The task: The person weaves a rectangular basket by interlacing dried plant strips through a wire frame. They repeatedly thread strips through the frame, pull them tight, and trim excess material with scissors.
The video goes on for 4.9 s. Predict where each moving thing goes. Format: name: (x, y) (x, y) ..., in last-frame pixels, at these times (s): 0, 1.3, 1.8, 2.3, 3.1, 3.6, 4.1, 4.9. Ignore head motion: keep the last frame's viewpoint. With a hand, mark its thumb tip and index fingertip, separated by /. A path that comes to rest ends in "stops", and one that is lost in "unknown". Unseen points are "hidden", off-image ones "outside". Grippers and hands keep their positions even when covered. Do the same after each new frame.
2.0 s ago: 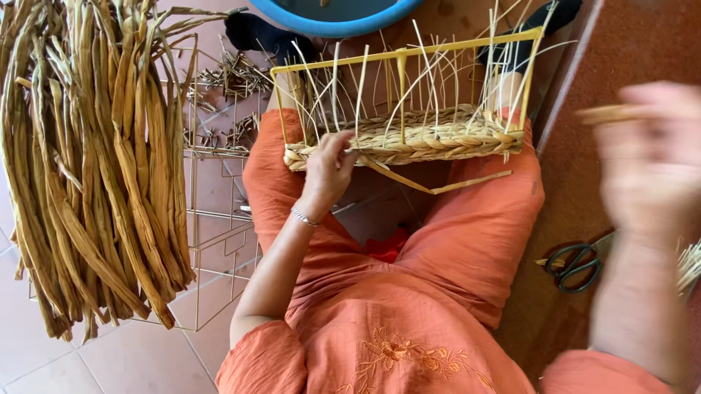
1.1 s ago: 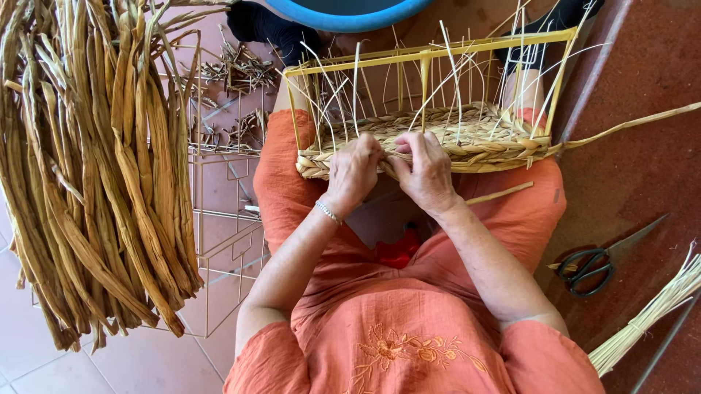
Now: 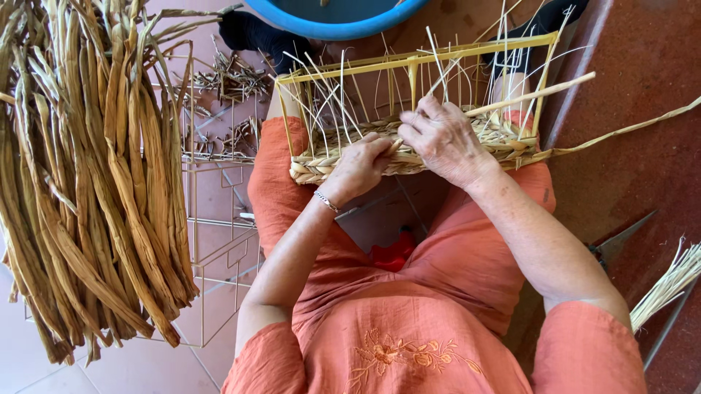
partly woven wire-frame basket: (414, 118) (416, 115) (402, 122) (400, 127) (391, 107) stops
black-handled scissors: (605, 247) (605, 247) (605, 247) (605, 247) (605, 247) (605, 247) (551, 223) (535, 242)
long wide dried plant strip: hidden hidden hidden (128, 215) (292, 161) (328, 223) (425, 248) (448, 238)
left hand: (390, 157)/(391, 145) (394, 136)/(391, 128) (228, 175)/(225, 167) (149, 227)/(142, 230) (328, 186)/(335, 186) (471, 203)/(472, 200) (490, 195)/(494, 198) (500, 181)/(504, 178)
right hand: (415, 127)/(412, 131) (412, 155)/(434, 161) (416, 151)/(446, 153) (432, 153)/(451, 153) (426, 195)/(423, 186) (534, 199)/(533, 185) (522, 237)/(543, 237) (493, 259)/(530, 222)

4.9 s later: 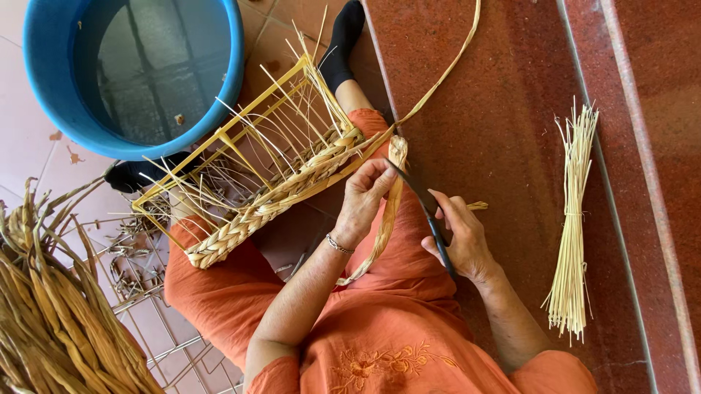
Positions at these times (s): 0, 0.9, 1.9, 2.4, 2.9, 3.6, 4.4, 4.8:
partly woven wire-frame basket: (257, 170) (257, 170) (257, 170) (257, 170) (278, 169) (268, 176) (283, 175) (277, 172)
black-handled scissors: (427, 208) (432, 210) (499, 191) (490, 203) stops
long thin dried plant strip: (405, 118) (405, 118) (405, 118) (405, 118) (405, 118) (405, 118) (405, 118) (406, 158)
long wide dried plant strip: (381, 241) (366, 235) (366, 235) (378, 238) (392, 199) (413, 141) (407, 136) (395, 134)
left hand: (391, 173)/(396, 168) (393, 174)/(398, 180) (373, 177)/(373, 170) (374, 178)/(370, 167) (285, 219)/(271, 209) (294, 231)/(290, 221) (291, 196)/(275, 184) (293, 204)/(296, 191)
right hand: (417, 239)/(434, 191) (428, 242)/(433, 204) (491, 207)/(514, 185) (381, 196)/(384, 179) unknown

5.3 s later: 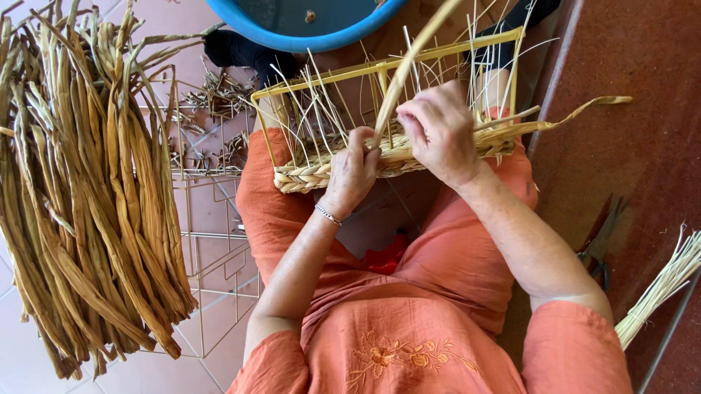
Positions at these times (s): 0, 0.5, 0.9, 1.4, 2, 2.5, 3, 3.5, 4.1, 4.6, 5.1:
long thin dried plant strip: (411, 55) (392, 60) (345, 73) (386, 102) (404, 128) (598, 177) (523, 136) (556, 158) (556, 112) (499, 210) (492, 210)
long wide dried plant strip: (509, 130) (498, 183) (496, 181) (510, 173) (494, 169) (503, 183) (454, 195) (534, 174) (539, 146) (538, 125) (525, 129)
left hand: (377, 150)/(371, 136) (383, 153)/(385, 157) (380, 150)/(385, 148) (389, 140)/(377, 142) (380, 136)/(370, 129) (279, 149)/(282, 146) (399, 137)/(390, 138) (400, 139)/(402, 138) (396, 153)/(402, 141) (407, 169)/(403, 148) (396, 165)/(396, 155)
right hand: (400, 115)/(400, 111) (392, 131)/(380, 114) (421, 145)/(416, 142) (455, 137)/(441, 144) (480, 184)/(470, 176) (662, 172)/(642, 171) (475, 186)/(480, 180) (442, 171)/(453, 164) (446, 138)/(456, 142) (440, 139)/(451, 142) (423, 156)/(436, 145)

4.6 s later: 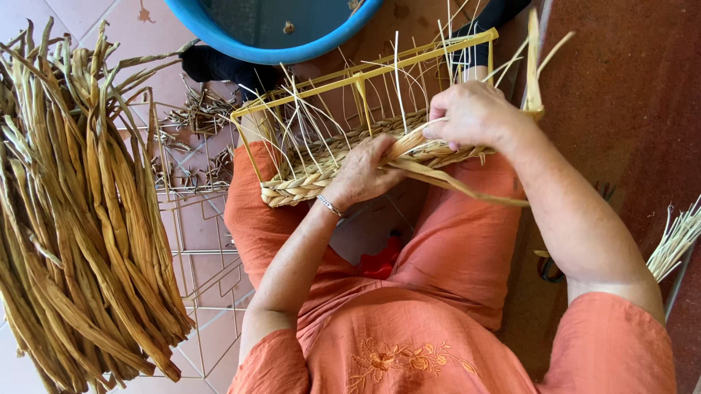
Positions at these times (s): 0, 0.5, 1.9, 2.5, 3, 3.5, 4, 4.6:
long thin dried plant strip: (493, 198) (485, 199) (511, 202) (515, 130) (517, 148) (524, 201) (548, 125) (523, 129)
long wide dried plant strip: (526, 112) (513, 117) (487, 152) (466, 189) (482, 147) (483, 155) (474, 142) (486, 141)
left hand: (400, 166)/(394, 145) (388, 162)/(387, 152) (382, 141)/(378, 127) (399, 156)/(391, 146) (387, 158)/(382, 154) (396, 141)/(387, 113) (401, 168)/(411, 139) (409, 162)/(408, 145)
right hand: (430, 133)/(441, 135) (415, 152)/(426, 139) (428, 164)/(426, 166) (416, 138)/(426, 142) (400, 148)/(416, 143) (431, 186)/(434, 163) (442, 136)/(445, 132) (428, 150)/(439, 134)

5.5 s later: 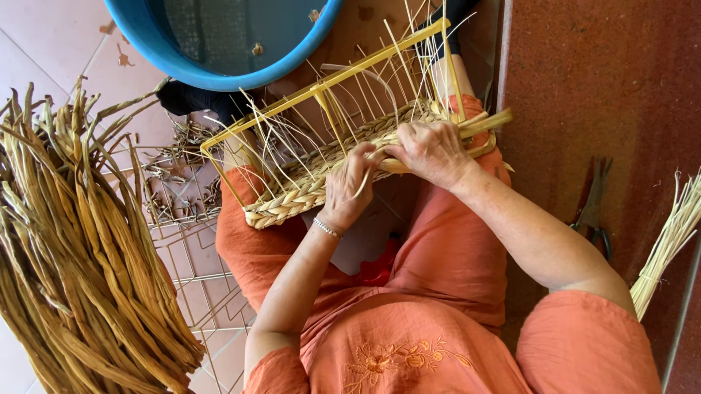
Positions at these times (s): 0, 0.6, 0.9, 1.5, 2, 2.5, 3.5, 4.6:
partly woven wire-frame basket: (337, 134) (339, 131) (336, 136) (331, 139) (328, 137) (329, 137) (329, 134) (324, 139)
long thin dried plant strip: (487, 123) (464, 156) (479, 135) (486, 113) (493, 102) (508, 158) (509, 124) (513, 149)
long wide dried plant strip: (476, 150) (464, 137) (468, 130) (448, 141) (435, 163) (425, 161) (477, 129) (434, 156)
left hand: (377, 162)/(372, 156) (376, 133)/(364, 123) (370, 147)/(374, 122) (392, 169)/(382, 160) (383, 164)/(382, 154) (386, 138)/(379, 129) (400, 169)/(404, 142) (396, 141)/(389, 136)
right hand: (387, 149)/(408, 142) (468, 133)/(487, 127) (429, 174)/(437, 157) (416, 120)/(426, 123) (401, 145)/(428, 122) (420, 155)/(442, 147) (421, 134)/(420, 130) (417, 144)/(440, 142)

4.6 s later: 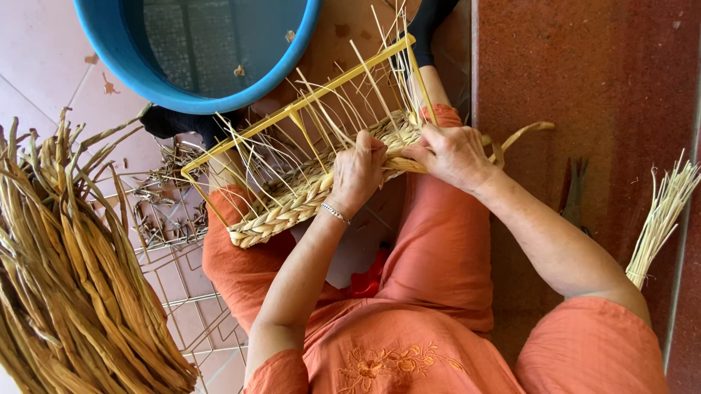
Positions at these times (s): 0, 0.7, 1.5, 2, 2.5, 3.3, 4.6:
long thin dried plant strip: (498, 151) (496, 126) (486, 165) (506, 103) (516, 143) (524, 145) (501, 146)
long wide dried plant strip: (422, 162) (470, 127) (447, 168) (477, 119) (437, 138) (490, 132) (468, 150)
left hand: (384, 149)/(376, 144) (380, 146)/(375, 122) (410, 148)/(397, 144) (395, 164)/(394, 158) (403, 133)/(390, 115) (417, 162)/(423, 141) (404, 135)/(401, 128)
right hand: (404, 151)/(426, 147) (434, 168)/(449, 152) (431, 128)/(451, 124) (401, 141)/(422, 127) (440, 148)/(453, 134) (435, 125)/(436, 121) (424, 146)/(442, 146)

